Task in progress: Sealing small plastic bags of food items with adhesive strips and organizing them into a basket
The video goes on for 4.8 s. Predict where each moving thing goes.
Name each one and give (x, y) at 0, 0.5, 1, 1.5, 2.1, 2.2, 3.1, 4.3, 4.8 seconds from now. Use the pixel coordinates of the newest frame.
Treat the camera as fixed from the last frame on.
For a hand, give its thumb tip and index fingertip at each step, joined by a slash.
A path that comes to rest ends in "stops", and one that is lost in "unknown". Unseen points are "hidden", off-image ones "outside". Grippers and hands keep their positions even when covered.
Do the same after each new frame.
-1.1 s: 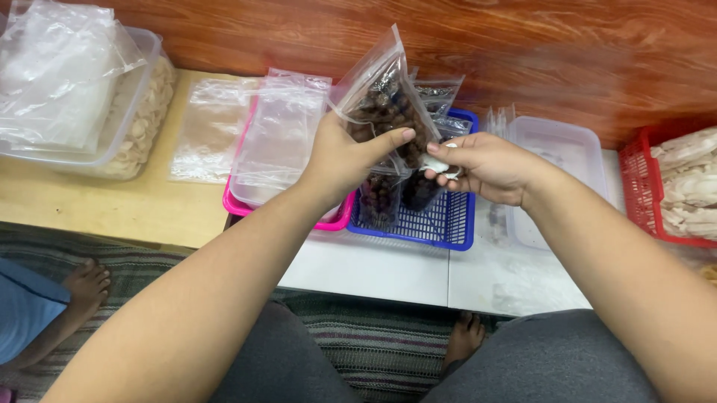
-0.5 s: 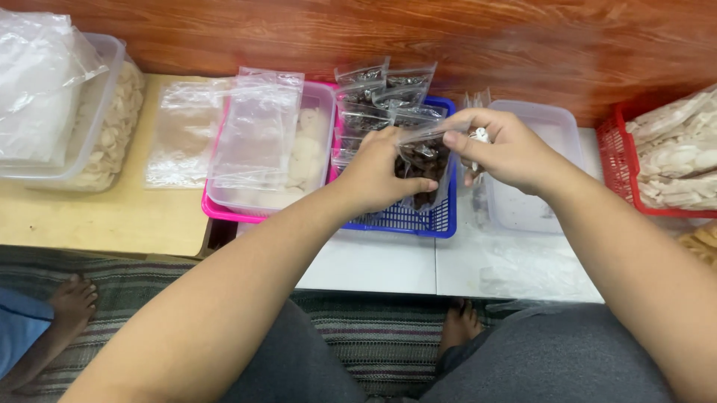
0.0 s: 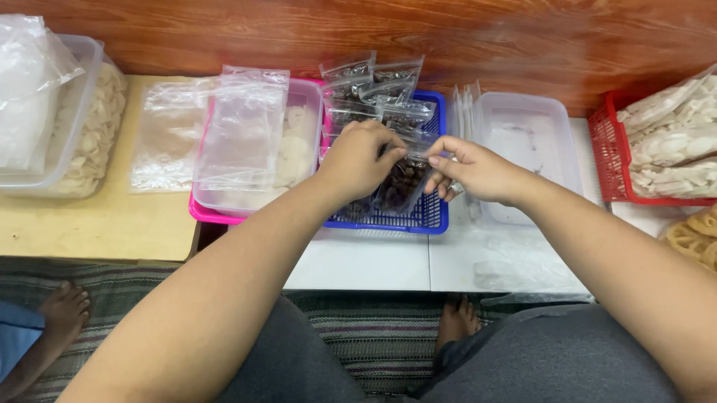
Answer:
clear zip bag of dark brown balls: (403, 179) (402, 189) (400, 194) (399, 189) (397, 181) (397, 182) (409, 185) (409, 185) (417, 173)
small crumpled white wad: (455, 186) (458, 165) (471, 138) (450, 140) (450, 141) (447, 151) (429, 111) (464, 138) (484, 218)
clear zip bag of dark brown balls: (414, 141) (414, 141) (414, 141) (403, 150) (417, 129) (417, 129) (407, 126) (416, 146) (436, 146)
left hand: (404, 151)/(404, 149) (403, 164)/(397, 165) (384, 174)/(383, 169) (380, 170)/(377, 164) (391, 154)/(385, 151) (396, 149)/(393, 147) (420, 144)/(401, 107) (435, 175)/(426, 128) (413, 190)/(403, 161)
right hand: (430, 160)/(425, 165) (428, 172)/(422, 169) (442, 148)/(451, 128) (423, 136)/(416, 133) (419, 142)/(420, 144) (414, 163)/(412, 154) (434, 119)/(429, 102) (432, 142)/(458, 154) (466, 207)/(473, 217)

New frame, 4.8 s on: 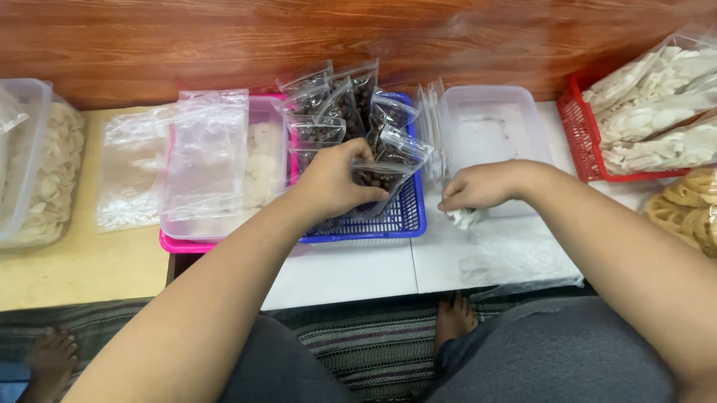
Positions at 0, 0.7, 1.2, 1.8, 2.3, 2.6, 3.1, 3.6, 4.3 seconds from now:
clear zip bag of dark brown balls: (379, 185) (372, 197) (368, 195) (366, 202) stops
small crumpled white wad: (462, 216) (441, 232) stops
clear zip bag of dark brown balls: (400, 151) (393, 152) (373, 162) stops
clear zip bag of dark brown balls: (392, 114) (392, 114) (392, 114) (385, 116) (378, 138) (382, 139) (396, 132) (402, 131) (380, 137)
left hand: (383, 198)/(370, 170) (358, 193)/(352, 188) (351, 185)/(349, 181) (366, 190)/(366, 137) (366, 191)/(364, 139) (366, 189)/(366, 136) (366, 189)/(365, 136) (364, 189)/(362, 141) (366, 194)/(360, 149)
right hand: (442, 207)/(451, 216) (404, 165)/(407, 124) (378, 163)/(373, 150) (368, 111)/(368, 135) (351, 123)/(346, 87) (355, 112)/(361, 86) (393, 95)/(392, 79) (405, 143)/(410, 107) (362, 132)/(357, 125)

